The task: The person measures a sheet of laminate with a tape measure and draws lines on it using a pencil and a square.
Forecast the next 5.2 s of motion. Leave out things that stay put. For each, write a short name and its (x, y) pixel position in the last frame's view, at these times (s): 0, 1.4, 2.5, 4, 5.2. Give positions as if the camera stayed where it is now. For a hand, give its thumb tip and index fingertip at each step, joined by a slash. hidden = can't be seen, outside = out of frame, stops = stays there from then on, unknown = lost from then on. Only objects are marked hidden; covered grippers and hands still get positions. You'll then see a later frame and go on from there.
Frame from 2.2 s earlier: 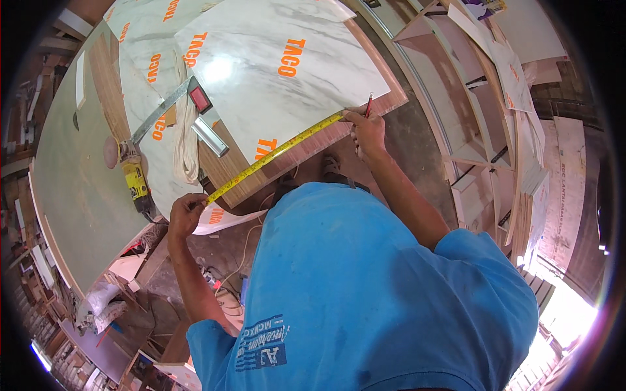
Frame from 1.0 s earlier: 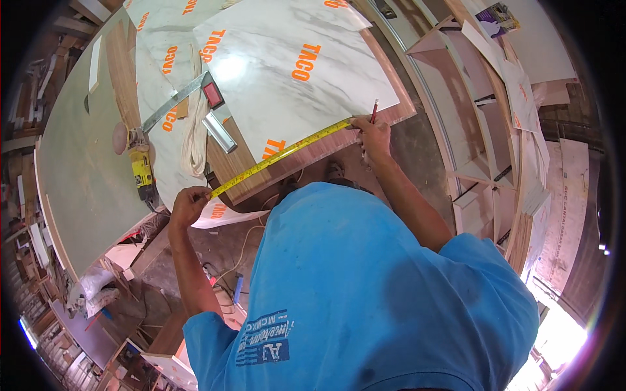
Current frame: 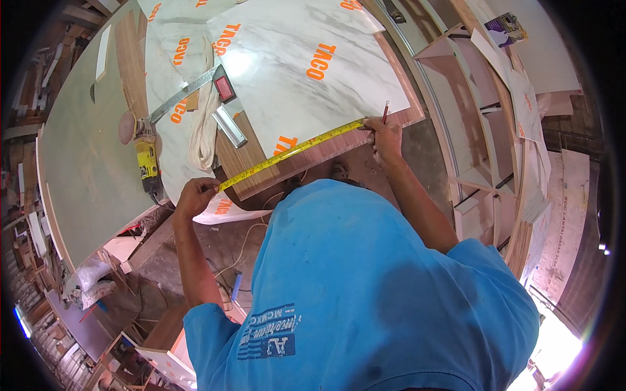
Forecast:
blue tape measure with yellow blade: (222, 187) (187, 136) (184, 144) stops
red pencil: (384, 113) hidden hidden (328, 158) (343, 126)
steel try square with red handle: (194, 87) (197, 85) (315, 89) (303, 117) (300, 109)
left hand: (215, 190)/(217, 186) (187, 135)/(174, 137) (301, 127)/(283, 104) (300, 167)/(306, 125) (300, 169)/(307, 126)
right hand: (368, 119)/(365, 120) (222, 87)/(232, 76) (345, 107)/(356, 100) (307, 156)/(310, 166) (332, 123)/(330, 119)

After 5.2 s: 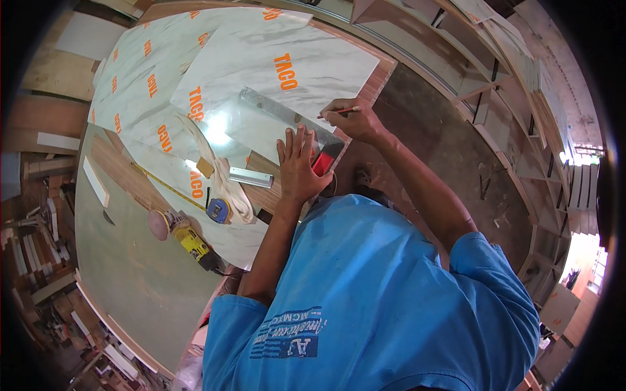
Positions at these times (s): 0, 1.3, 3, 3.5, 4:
red pencil: (339, 111) (330, 115) (377, 109) (380, 108) (385, 93)
steel try square with red handle: (296, 120) (292, 119) (324, 86) stops
left hand: (329, 170)/(311, 131) (330, 171)/(311, 132) (353, 129)/(337, 94) stops
right hand: (329, 114)/(325, 113) (326, 123)/(327, 120) (355, 106)/(353, 116) (358, 104)/(356, 115) (376, 90)/(371, 93)

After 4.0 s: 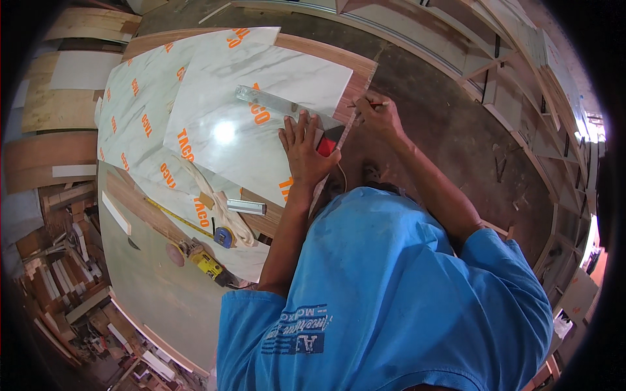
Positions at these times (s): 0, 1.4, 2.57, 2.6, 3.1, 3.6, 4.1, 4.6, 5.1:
red pencil: (366, 105) (305, 81) hidden hidden (445, 176) (464, 188) (504, 170) (505, 182) (554, 175)
steel try square with red handle: (295, 109) (293, 109) (285, 125) (278, 130) (187, 202) (201, 206) stops
left hand: (335, 149)/(317, 116) (336, 146)/(317, 115) (312, 159)/(303, 142) (304, 163)/(294, 147) (208, 204)/(201, 206) (208, 191)/(194, 188) (443, 56)/(429, 46) (534, 69)/(526, 66) (540, 63)/(534, 63)
right hand: (355, 103)/(352, 106) (301, 93)/(301, 91) (422, 131)/(420, 133) (427, 135)/(426, 138) (435, 173)/(439, 176) (460, 183)/(454, 194) (503, 167)/(496, 176) (503, 178)/(498, 178) (552, 165)/(548, 165)

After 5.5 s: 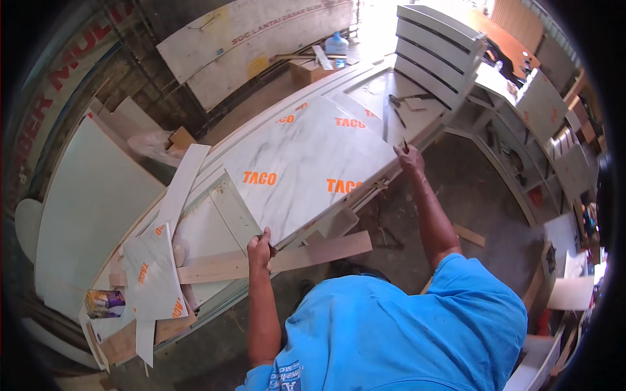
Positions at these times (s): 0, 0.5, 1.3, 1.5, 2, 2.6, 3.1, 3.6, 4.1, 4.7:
red pencil: (406, 148) hidden hidden hidden hidden hidden outside outside outside outside
marble-patterned TACO laminate panel: (305, 166) (304, 188) outside outside outside outside outside stops
left hand: (267, 227)/(270, 238) (283, 253)/(288, 259) outside outside outside outside outside outside outside outside
right hand: (395, 147)/(401, 155) (368, 124)/(370, 126) (279, 358)/(273, 347) outside outside outside outside outside outside outside

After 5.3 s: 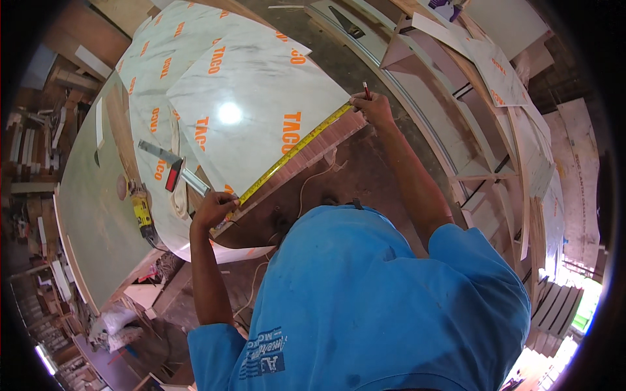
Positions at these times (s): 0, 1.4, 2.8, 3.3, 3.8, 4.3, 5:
blue tape measure with yellow blade: (231, 210) (218, 221) stops
red pencil: (367, 92) (324, 96) (324, 97) (325, 94) (300, 108) (286, 125) (289, 126)
right hand: (352, 101)/(352, 100) (315, 121)/(316, 118) (315, 122)/(317, 119) (314, 121)/(316, 118) (288, 136)/(290, 134) (278, 151)/(280, 149) (279, 151)/(281, 149)

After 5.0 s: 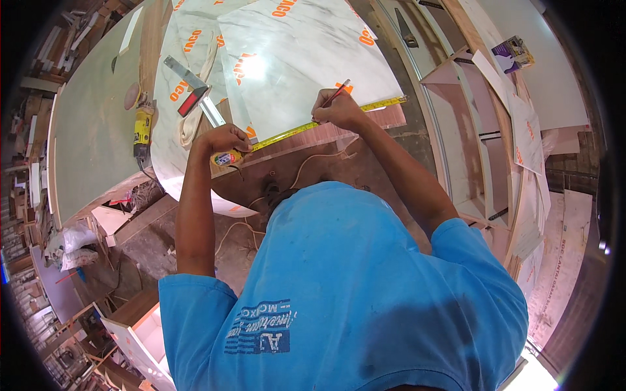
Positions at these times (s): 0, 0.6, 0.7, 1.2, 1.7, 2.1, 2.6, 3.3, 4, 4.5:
blue tape measure with yellow blade: (226, 158) (226, 159) (227, 160) (224, 144) (179, 89) (172, 100) (163, 113) stops
red pencil: (335, 94) (334, 94) (333, 93) (397, 84) (369, 150) (374, 204) (369, 187) (316, 144) (378, 166) (330, 137)
steel try square with red handle: (190, 77) (190, 77) (190, 77) (190, 77) (190, 77) (190, 77) (189, 77) (277, 109) (350, 112) (293, 96)
left hand: (246, 151)/(249, 150) (247, 150)/(249, 151) (246, 152)/(249, 152) (242, 134)/(241, 133) (190, 86)/(190, 88) (175, 93)/(157, 90) (203, 97)/(196, 90) (275, 166)/(270, 143) (262, 136)/(257, 115) (293, 162)/(302, 106)
right hand: (316, 114)/(318, 112) (314, 114)/(317, 112) (314, 115)/(317, 114) (370, 88)/(368, 87) (354, 143)/(353, 141) (364, 193)/(363, 190) (354, 177)/(351, 174) (298, 146)/(297, 153) (366, 163)/(361, 166) (314, 136)/(310, 144)

